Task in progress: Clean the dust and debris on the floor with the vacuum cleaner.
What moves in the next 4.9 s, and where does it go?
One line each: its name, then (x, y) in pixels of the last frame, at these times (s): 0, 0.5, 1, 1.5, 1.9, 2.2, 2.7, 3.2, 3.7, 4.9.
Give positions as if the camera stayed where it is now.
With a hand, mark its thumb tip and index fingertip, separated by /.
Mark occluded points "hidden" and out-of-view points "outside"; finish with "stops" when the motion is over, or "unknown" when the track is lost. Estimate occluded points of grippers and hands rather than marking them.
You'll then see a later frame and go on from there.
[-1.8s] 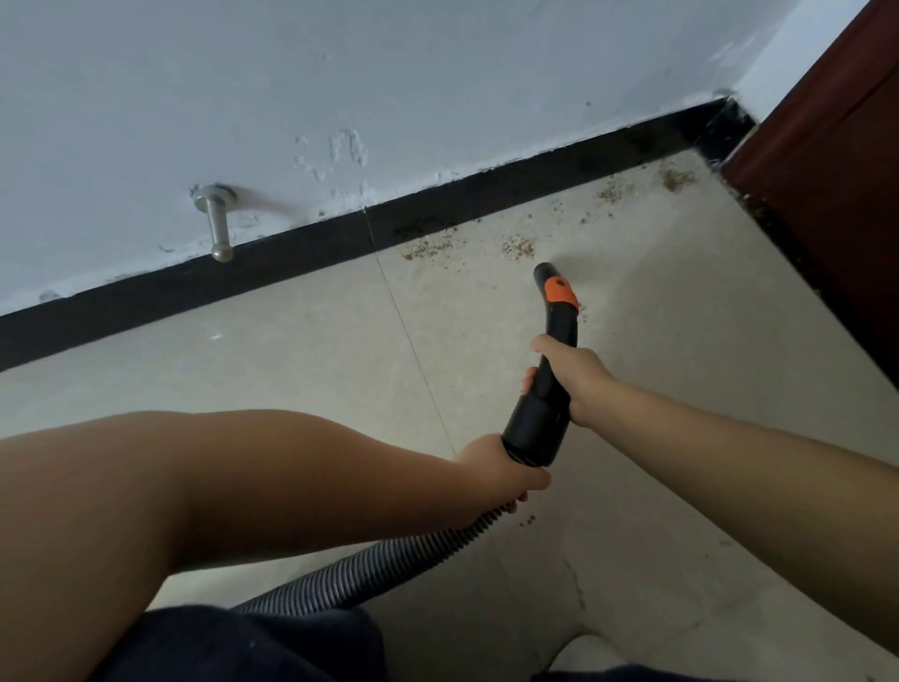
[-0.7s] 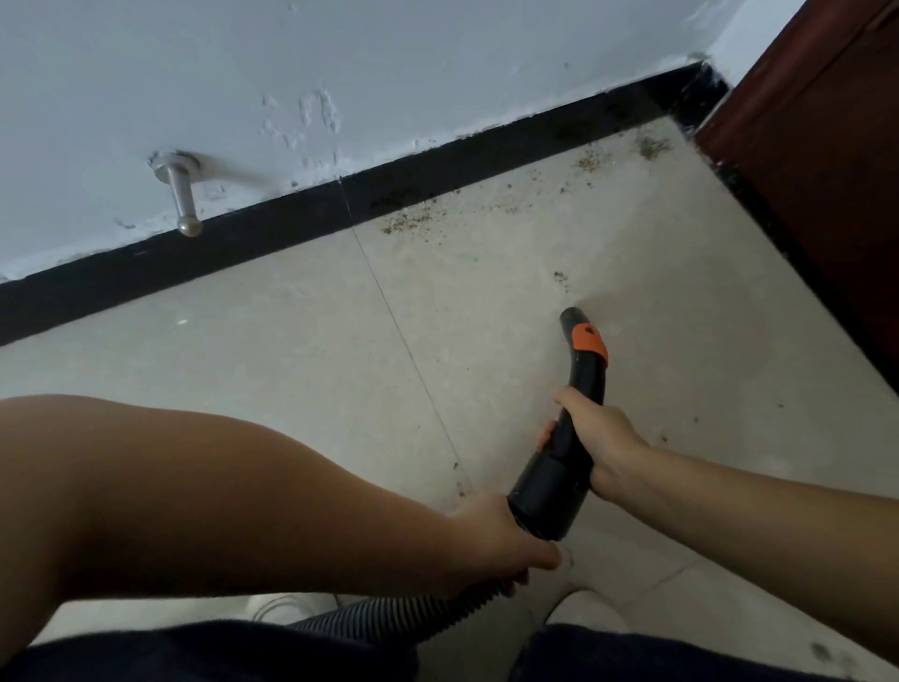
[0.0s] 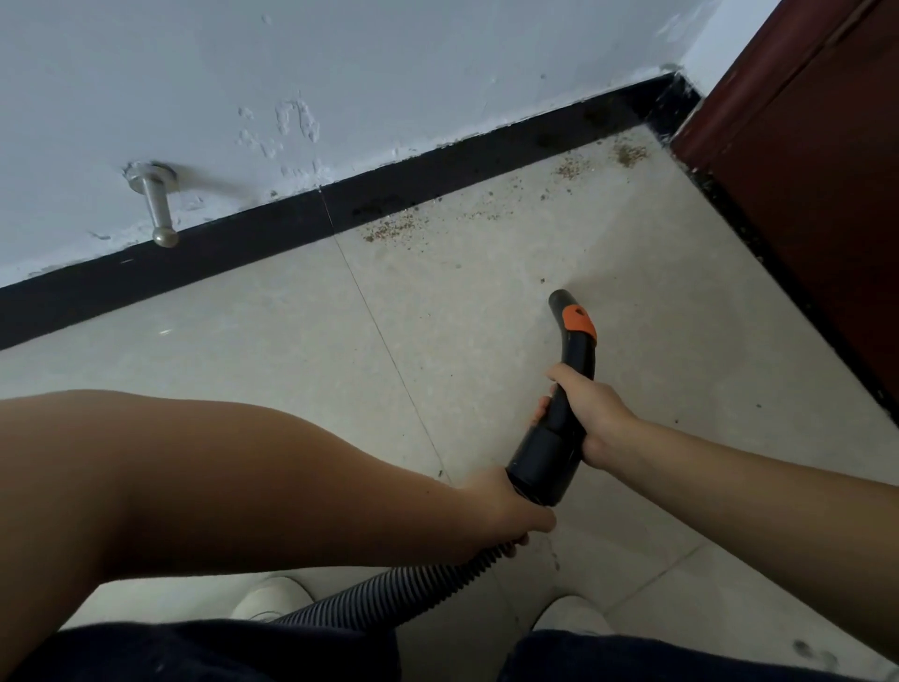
ribbed vacuum hose with black and orange handle: (542, 464) (555, 440) (563, 399) (540, 416) (496, 388) (481, 354) (461, 346) (455, 343) (468, 379) (520, 423)
left hand: (551, 519)/(542, 507) (560, 488)/(548, 474) (569, 443)/(556, 431) (560, 464)/(544, 460) (518, 432)/(505, 429) (497, 394)/(487, 389) (483, 384)/(470, 382) (479, 380)/(466, 380) (493, 419)/(483, 419) (547, 469)/(535, 469)
right hand: (536, 376)/(545, 389) (552, 357)/(561, 370) (560, 323)/(569, 333) (507, 336)/(519, 346) (461, 317)/(472, 322) (453, 286)/(465, 292) (422, 282)/(431, 287) (416, 280)/(425, 284) (421, 313)/(431, 316) (473, 345)/(485, 351)

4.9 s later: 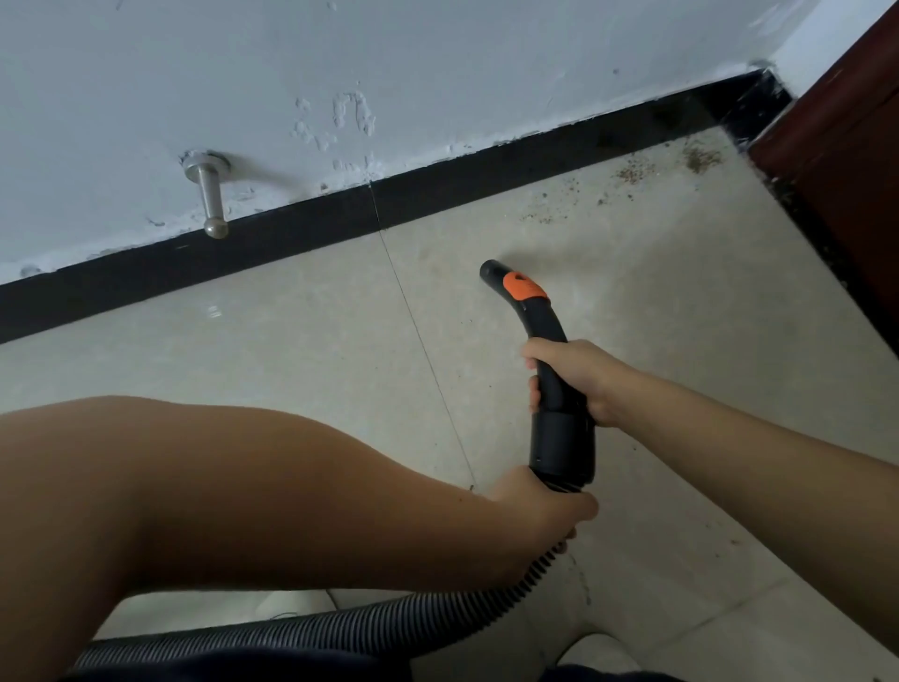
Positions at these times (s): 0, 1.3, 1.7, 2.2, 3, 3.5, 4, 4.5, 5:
ribbed vacuum hose with black and orange handle: (563, 449) (557, 343) (544, 318) (577, 288) (591, 329) (675, 336) (665, 331) (679, 310) (686, 283)
left hand: (591, 503)/(577, 501) (569, 387)/(556, 378) (549, 358)/(536, 355) (582, 328)/(565, 324) (613, 371)/(592, 362) (702, 383)/(678, 378) (687, 372)/(668, 363) (699, 347)/(678, 338) (705, 319)/(684, 313)
right hand: (518, 359)/(530, 367) (540, 269)/(548, 279) (533, 249)/(544, 259) (564, 221)/(571, 235) (561, 256)/(569, 262) (632, 268)/(637, 278) (642, 260)/(650, 269) (659, 240)/(662, 248) (672, 216)/(672, 224)

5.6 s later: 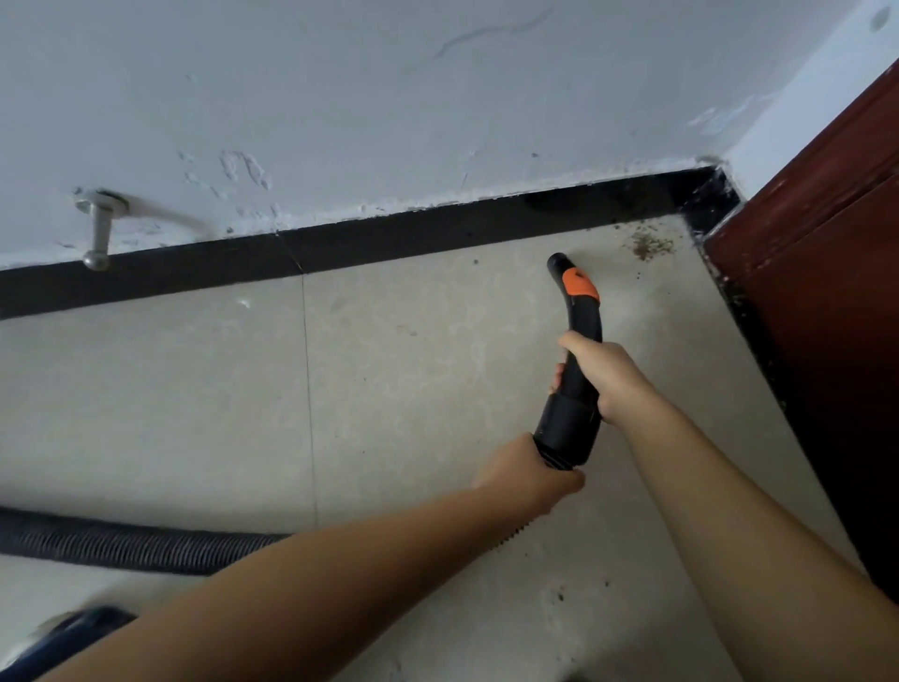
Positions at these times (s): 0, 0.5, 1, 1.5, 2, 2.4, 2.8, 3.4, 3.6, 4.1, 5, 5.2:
ribbed vacuum hose with black and orange handle: (566, 429) (611, 422) (628, 388) (660, 368) (672, 357) (659, 377) (651, 360) (637, 371) (663, 363) (654, 362) (522, 416) (526, 444)
left hand: (575, 477)/(564, 463) (606, 465)/(594, 449) (627, 430)/(613, 416) (659, 407)/(647, 396) (678, 398)/(661, 389) (668, 420)/(651, 408) (660, 403)/(641, 393) (645, 414)/(627, 400) (665, 404)/(648, 392) (659, 402)/(641, 391) (544, 464)/(531, 451) (558, 514)/(539, 503)
right hand: (553, 345)/(559, 353) (629, 348)/(634, 359) (637, 314)/(638, 325) (667, 297)/(671, 309) (669, 283)/(673, 296) (648, 301)/(652, 310) (640, 287)/(642, 296) (630, 295)/(633, 307) (669, 292)/(672, 302) (662, 292)/(665, 301) (482, 340)/(490, 345) (482, 343)/(493, 348)

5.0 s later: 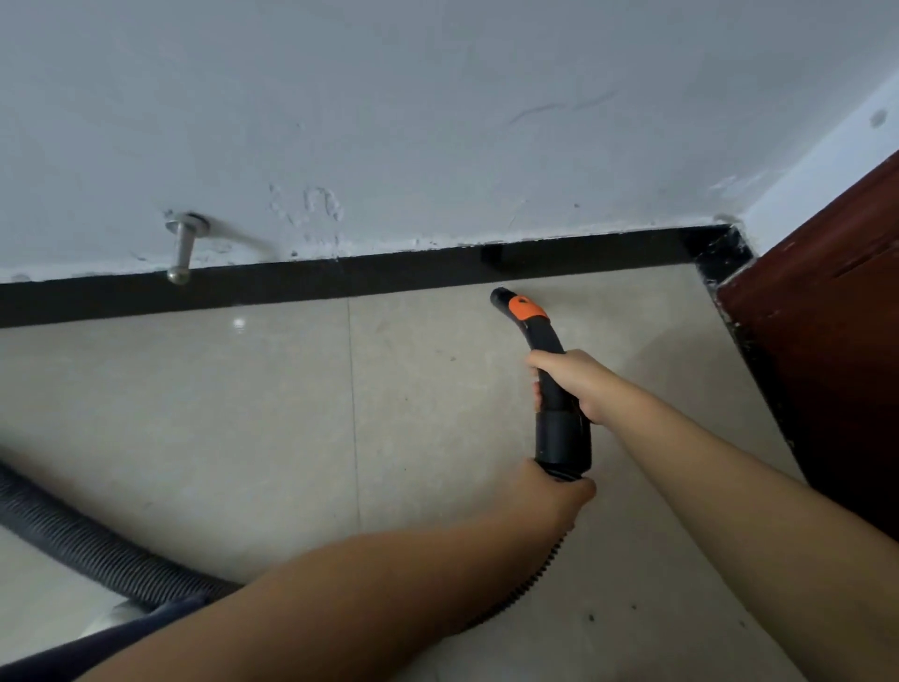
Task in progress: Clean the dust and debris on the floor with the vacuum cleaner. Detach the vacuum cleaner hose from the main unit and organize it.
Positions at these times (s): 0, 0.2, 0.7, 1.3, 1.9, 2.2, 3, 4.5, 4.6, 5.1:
ribbed vacuum hose with black and orange handle: (563, 442) (582, 476) (429, 465) outside hidden hidden outside outside outside hidden
left hand: (587, 487)/(573, 474) (624, 529)/(608, 518) unknown
right hand: (525, 368)/(531, 373) (540, 372)/(550, 377) unknown

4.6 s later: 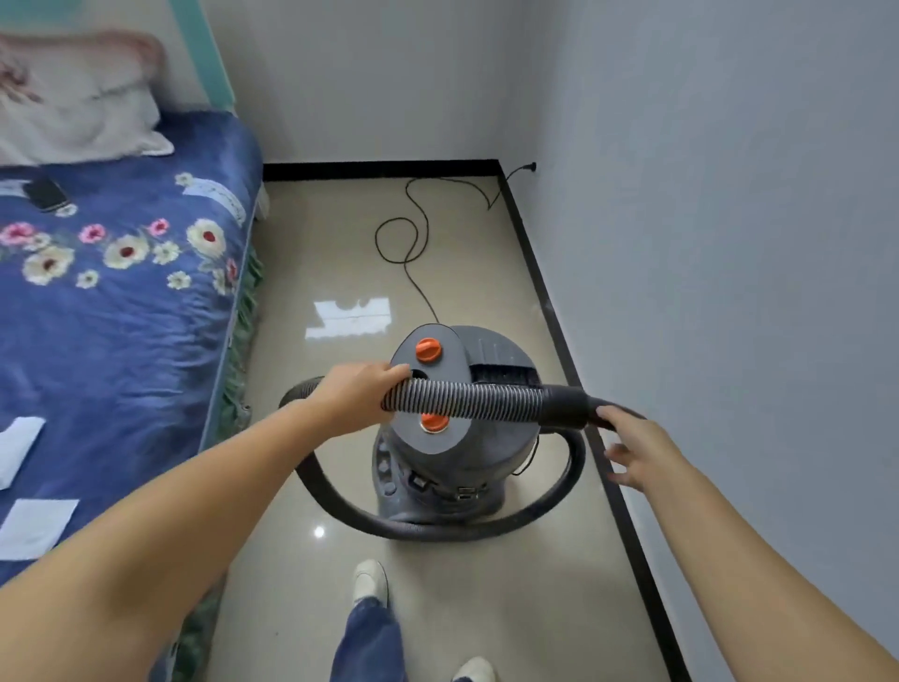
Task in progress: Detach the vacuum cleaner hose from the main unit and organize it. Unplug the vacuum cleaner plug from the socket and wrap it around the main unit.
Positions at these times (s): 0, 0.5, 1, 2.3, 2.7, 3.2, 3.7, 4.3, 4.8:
ribbed vacuum hose with black and orange handle: (471, 399) (474, 306) (515, 311) (533, 414) (537, 380) (467, 331) stops
left hand: (400, 402)/(412, 372) (443, 291)/(457, 263) (477, 281)/(497, 263) (550, 389)/(541, 378) (543, 348)/(542, 347) (446, 202)/(451, 214) (256, 98)/(273, 111) (316, 52)/(326, 63) (372, 27)/(379, 37)
right hand: (590, 414)/(599, 425) (455, 296)/(471, 275) (511, 311)/(531, 301) (551, 406)/(546, 419) (572, 382)/(567, 392) (518, 239)/(514, 247) (364, 135)/(370, 144) (392, 91)/(396, 99) (432, 71)/(427, 73)

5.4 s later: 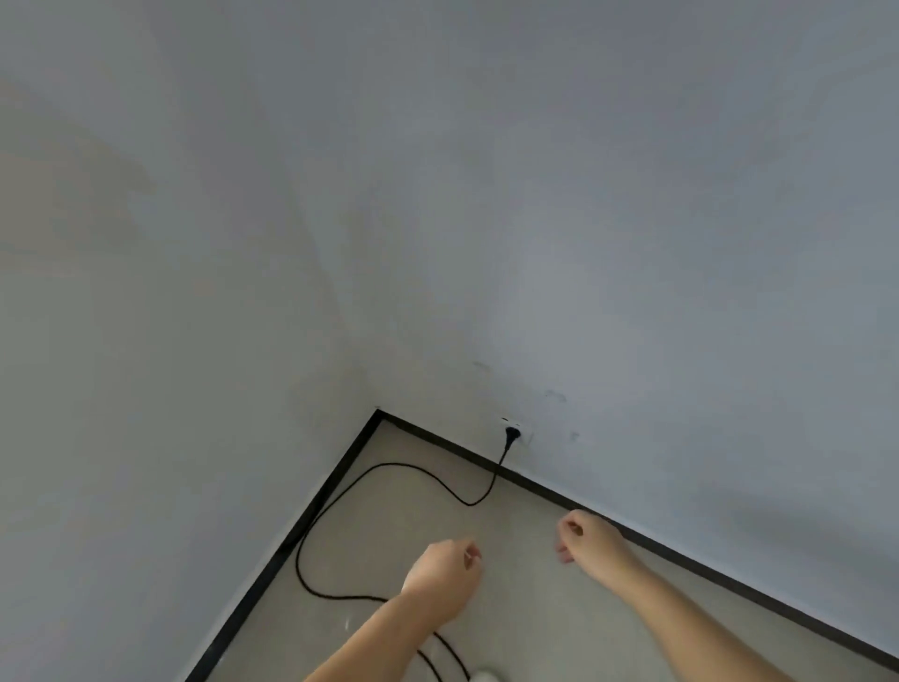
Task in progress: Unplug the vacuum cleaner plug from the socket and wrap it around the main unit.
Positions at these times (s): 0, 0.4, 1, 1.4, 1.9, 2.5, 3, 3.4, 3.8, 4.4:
black power cord with plug: (344, 492) (443, 464) (437, 531) (477, 532) (517, 629) outside hidden hidden hidden hidden
left hand: (472, 553)/(479, 557) (490, 469)/(492, 460) (484, 534)/(482, 546) (442, 541)/(433, 551) (460, 600)/(449, 589) outside outside unknown
right hand: (565, 532)/(555, 545) (517, 448)/(522, 447) (493, 498)/(489, 511) (575, 492)/(567, 499) (717, 528)/(690, 536) outside unknown

